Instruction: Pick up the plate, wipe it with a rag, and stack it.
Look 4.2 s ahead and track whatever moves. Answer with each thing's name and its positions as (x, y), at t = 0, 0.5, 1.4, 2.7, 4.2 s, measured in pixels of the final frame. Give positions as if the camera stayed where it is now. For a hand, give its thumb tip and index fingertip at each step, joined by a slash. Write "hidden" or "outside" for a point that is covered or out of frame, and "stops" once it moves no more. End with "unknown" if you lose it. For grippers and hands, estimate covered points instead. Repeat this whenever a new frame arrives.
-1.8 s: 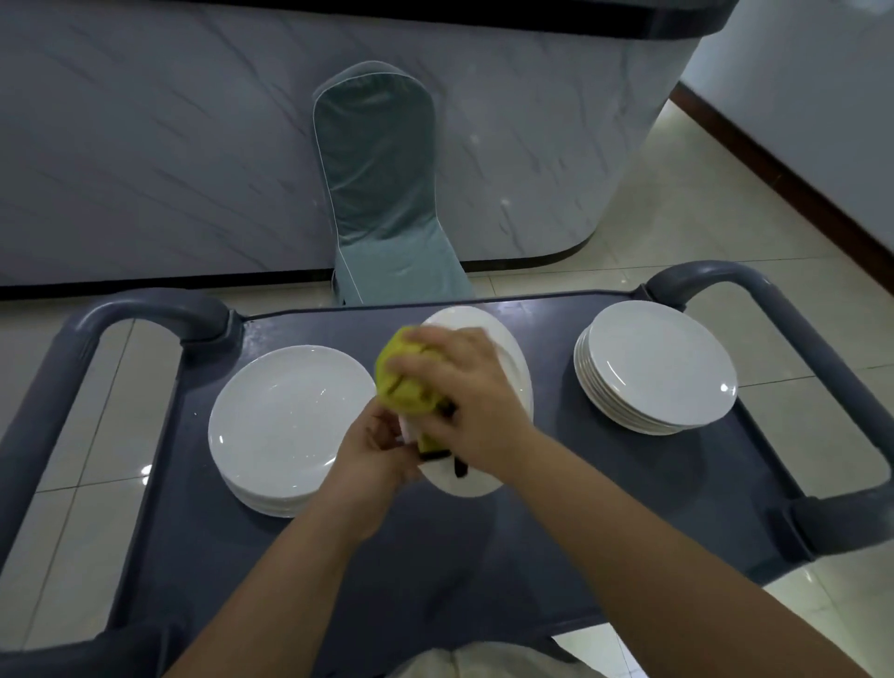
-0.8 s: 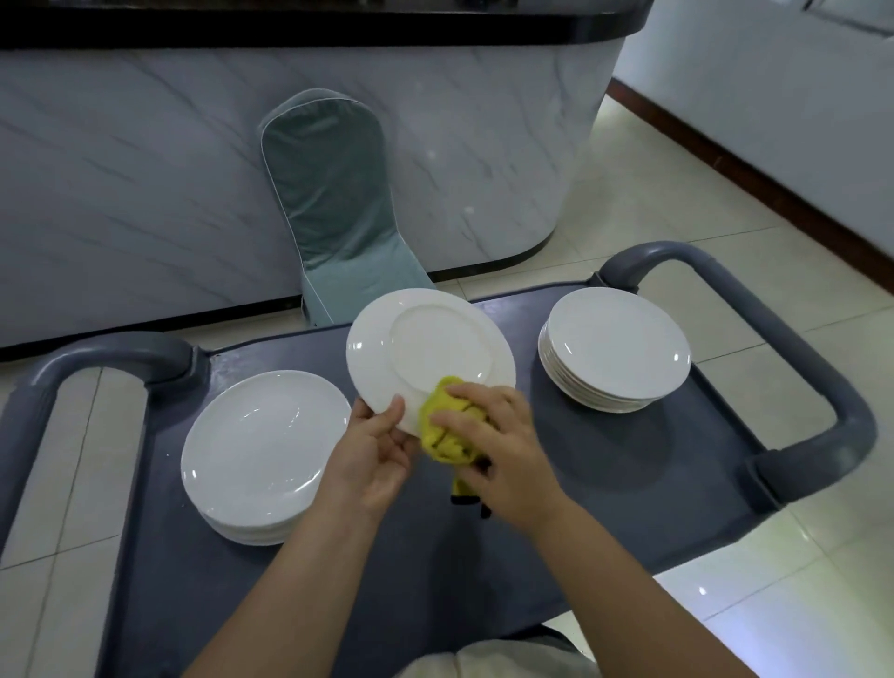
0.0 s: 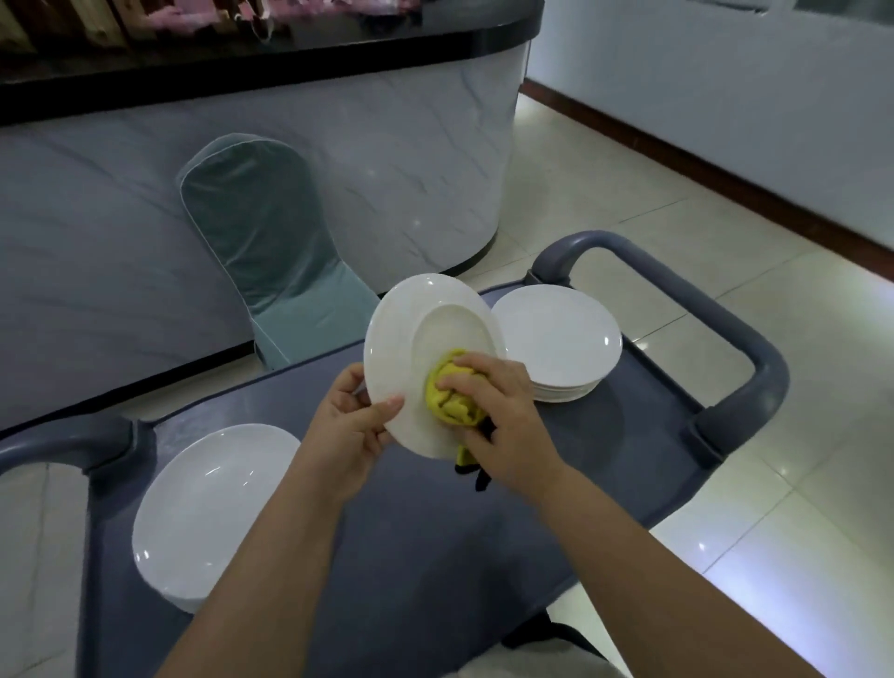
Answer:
yellow rag with black trim: (455, 396) (662, 398) (538, 400) (318, 497) (285, 527)
white round plate: (433, 365) (568, 291) (550, 330) stops
white round plate: (219, 510) (219, 510) (219, 510) (198, 559) (266, 503)
left hand: (400, 400)/(392, 369) (540, 305)/(573, 274) (479, 382)/(480, 365) (137, 633)/(139, 640) (256, 603)/(218, 543)
right hand: (448, 412)/(445, 379) (644, 382)/(664, 357) (523, 397)/(526, 372) (309, 510)/(292, 483) (313, 546)/(272, 513)

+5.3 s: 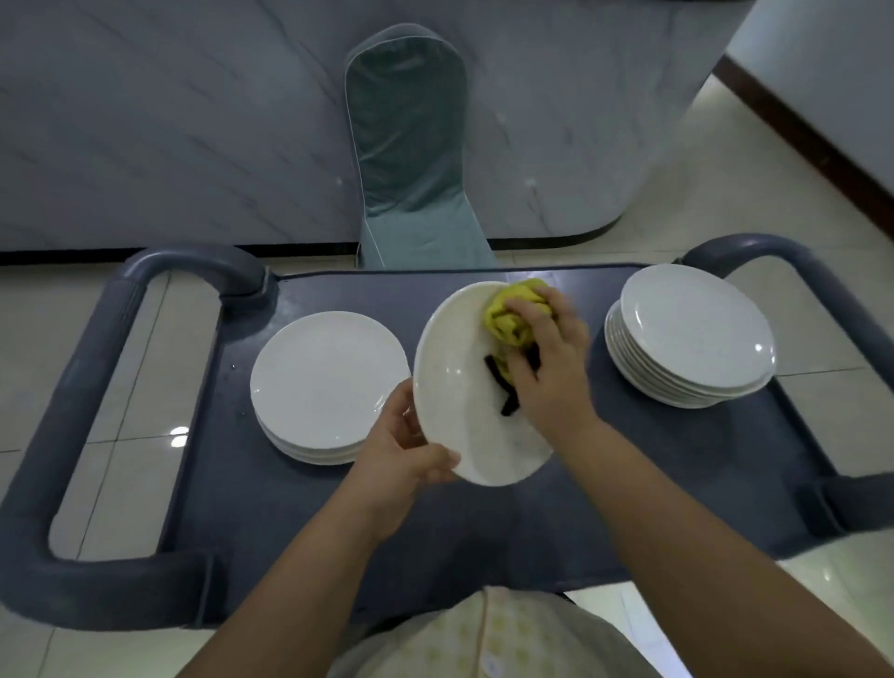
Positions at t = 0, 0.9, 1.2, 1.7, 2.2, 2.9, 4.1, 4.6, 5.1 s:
yellow rag with black trim: (514, 324) (527, 322) (560, 334) (587, 351) (567, 356) (545, 345) (546, 360) (575, 374) (535, 358)
white round plate: (486, 383) (530, 355) (515, 355) (477, 390) (489, 371) (468, 355) (477, 377) (501, 382) (494, 368)
left hand: (454, 461)/(447, 381) (479, 429)/(479, 349) (460, 429)/(466, 355) (417, 350)/(422, 335) (485, 324)/(472, 332) (435, 285)/(424, 298) (496, 323)/(482, 332) (453, 299)/(461, 308) (509, 301)/(495, 307)
right hand: (506, 346)/(505, 305) (517, 355)/(521, 316) (559, 362)/(552, 323) (590, 357)/(588, 320) (546, 356)/(571, 298) (530, 329)/(542, 283) (540, 358)/(543, 326) (566, 348)/(586, 324) (526, 339)/(531, 319)

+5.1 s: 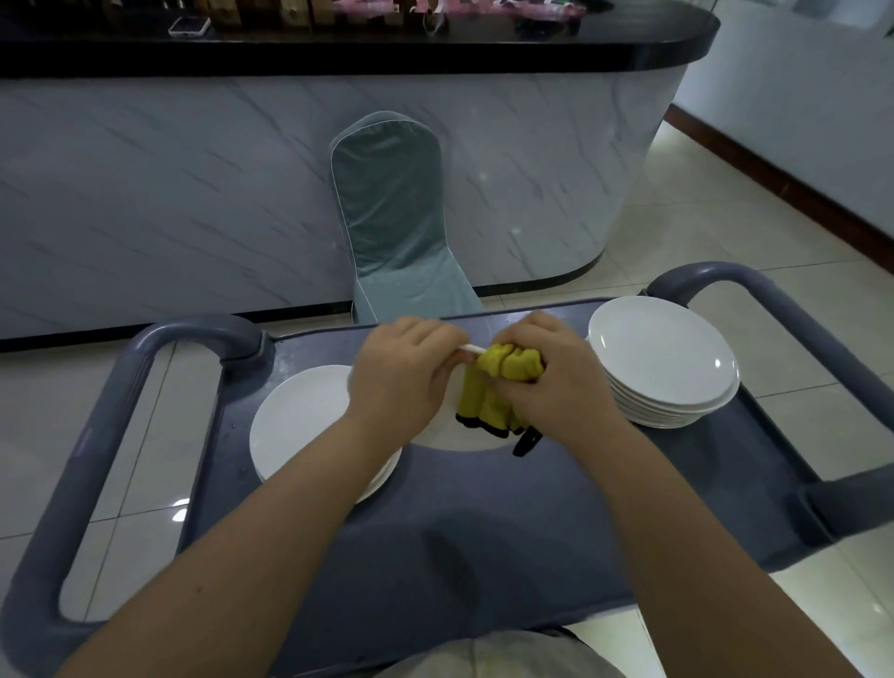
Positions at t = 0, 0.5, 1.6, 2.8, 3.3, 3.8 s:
yellow rag with black trim: (499, 389) (500, 425) (498, 407) (501, 405) (509, 382) (482, 389)
white round plate: (454, 398) (451, 431) (429, 402) (434, 391) (436, 382) (418, 396)
left hand: (467, 340)/(459, 347) (444, 383)/(442, 377) (356, 324)/(370, 335) (352, 325)/(366, 325) (380, 311)/(398, 304) (446, 330)/(451, 331)
right hand: (490, 373)/(491, 355) (490, 408)/(499, 397) (492, 377)/(510, 369) (494, 378)/(512, 369) (498, 359)/(518, 343) (473, 364)/(487, 353)

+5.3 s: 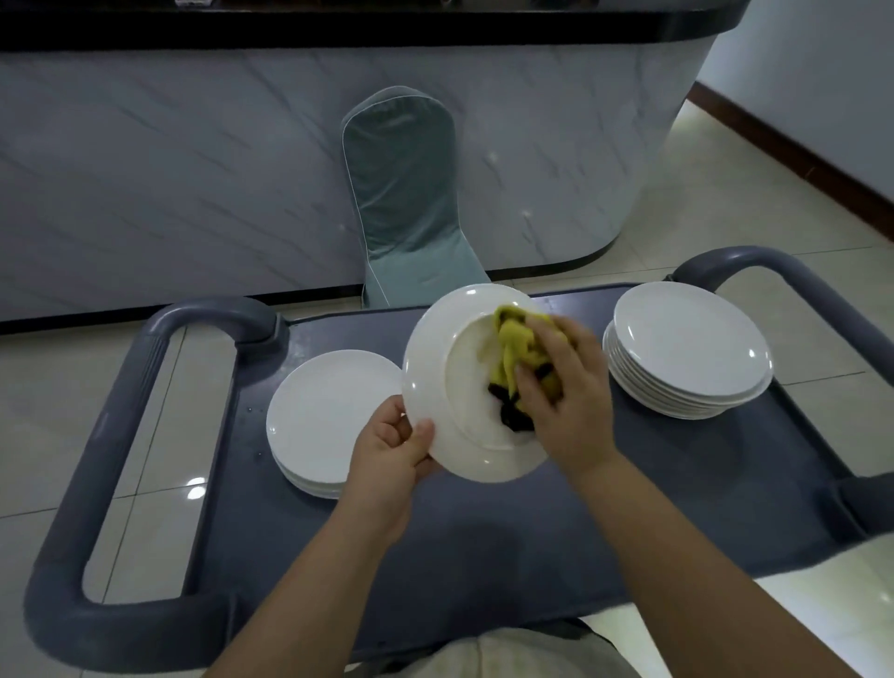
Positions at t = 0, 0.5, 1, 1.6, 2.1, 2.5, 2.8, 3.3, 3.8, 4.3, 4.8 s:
yellow rag with black trim: (521, 361) (553, 328) (499, 349) (530, 327) (465, 346) (561, 379) (557, 392) (598, 383) (652, 361) (762, 426) (846, 449)
white round plate: (485, 382) (503, 376) (505, 375) (507, 408) (487, 398) (468, 356) (474, 340) (507, 364) (576, 395) (658, 299) (698, 311)
left hand: (430, 421)/(437, 406) (457, 409)/(462, 396) (468, 402)/(466, 388) (473, 422)/(477, 407) (466, 423)/(456, 399) (434, 392)/(429, 373) (454, 377)/(450, 356) (465, 399)/(466, 368) (546, 404)/(545, 382) (634, 287)/(653, 269) (701, 341)/(727, 331)
right hand: (519, 359)/(530, 319) (541, 332)/(553, 299) (497, 369)/(487, 330) (532, 352)/(515, 327) (470, 395)/(445, 386) (558, 377)/(554, 351) (558, 420)/(544, 393) (596, 367)/(592, 341) (646, 369)/(647, 337) (774, 428)/(779, 395) (841, 437)/(851, 409)

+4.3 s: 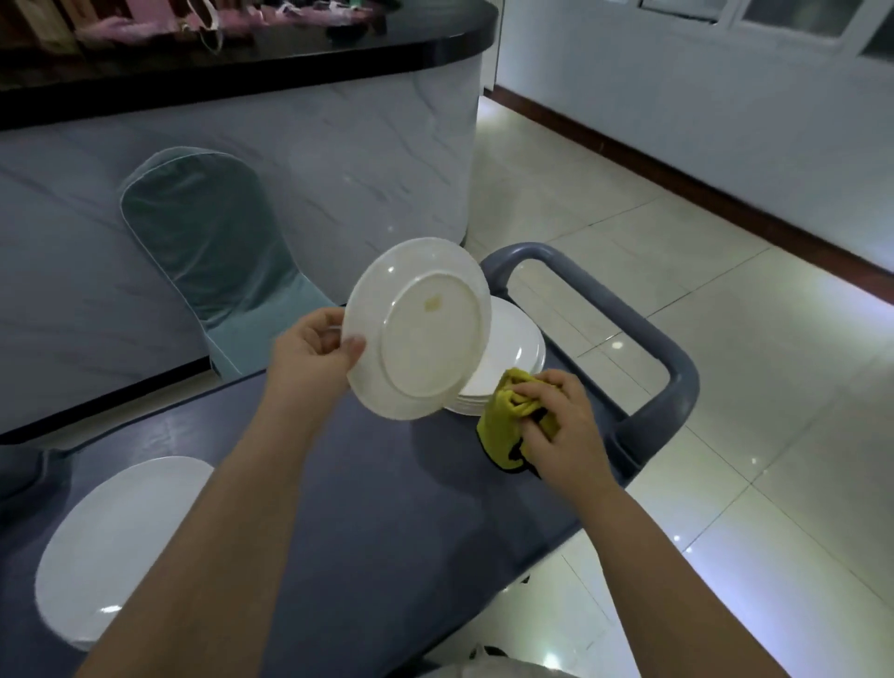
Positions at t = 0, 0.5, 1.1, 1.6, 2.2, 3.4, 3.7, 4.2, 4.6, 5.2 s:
yellow rag with black trim: (510, 419) (569, 418) (538, 421) (312, 449) (217, 531) (248, 524) (227, 505) (154, 570) (224, 450) (204, 486)
white round plate: (416, 327) (472, 318) (474, 340) (488, 338) stops
white round plate: (126, 548) (126, 548) (126, 548) (126, 548) (146, 540) (41, 622) (38, 648) (151, 562) (230, 515) (230, 455)
left hand: (359, 336)/(362, 319) (464, 352)/(485, 336) (458, 416)/(479, 390) (223, 494)/(216, 479) (91, 598)/(63, 640) outside outside (162, 664)/(109, 616) (223, 626)/(182, 564) (230, 547)/(185, 482)
right hand: (522, 417)/(512, 390) (568, 408)/(561, 386) (530, 412)/(531, 390) (307, 450)/(292, 429) (210, 536)/(185, 519) (238, 525)/(210, 512) (221, 496)/(197, 478) (162, 557)/(122, 505) (243, 465)/(207, 438) (242, 499)/(193, 482)

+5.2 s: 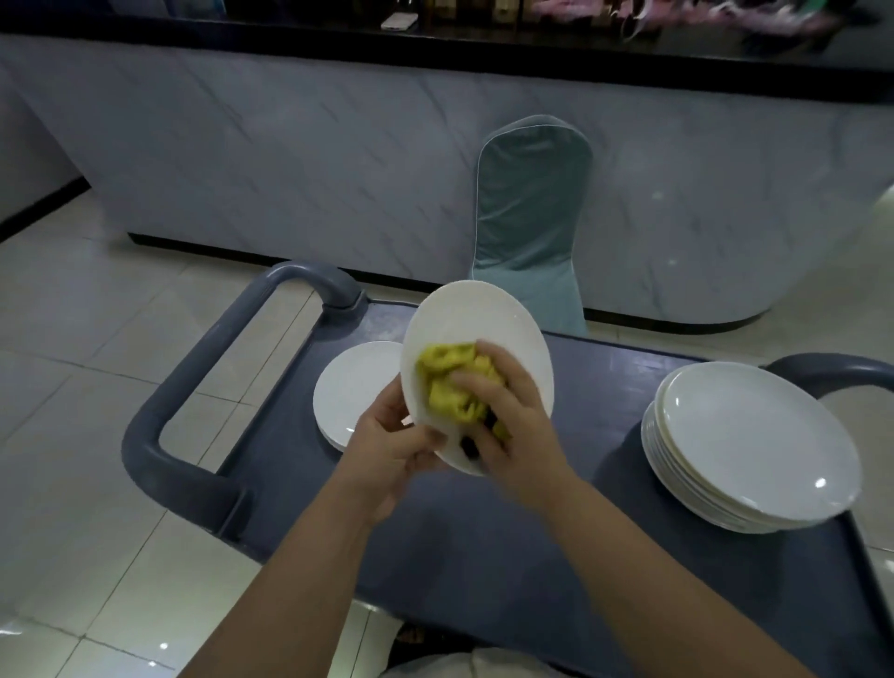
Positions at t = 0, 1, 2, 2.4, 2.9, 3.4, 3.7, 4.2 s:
yellow rag with black trim: (455, 386) (546, 440) (538, 353) (543, 359) (543, 382) (557, 375) (575, 395) (577, 367)
white round plate: (476, 376) (510, 381) (481, 430) (453, 397) (458, 403) (473, 386) (478, 382) (498, 371)
left hand: (448, 442)/(448, 374) (465, 450)/(477, 372) (464, 358)/(457, 372) (448, 343)/(441, 350) (471, 358)/(462, 365) (451, 344)/(453, 355) (425, 337)/(429, 345) (529, 320)/(525, 322)
right hand: (469, 414)/(454, 379) (557, 456)/(540, 426) (526, 369)/(541, 315) (528, 362)/(533, 320) (521, 374)/(538, 362) (519, 350)/(545, 344) (540, 355)/(559, 350) (543, 334)/(565, 337)

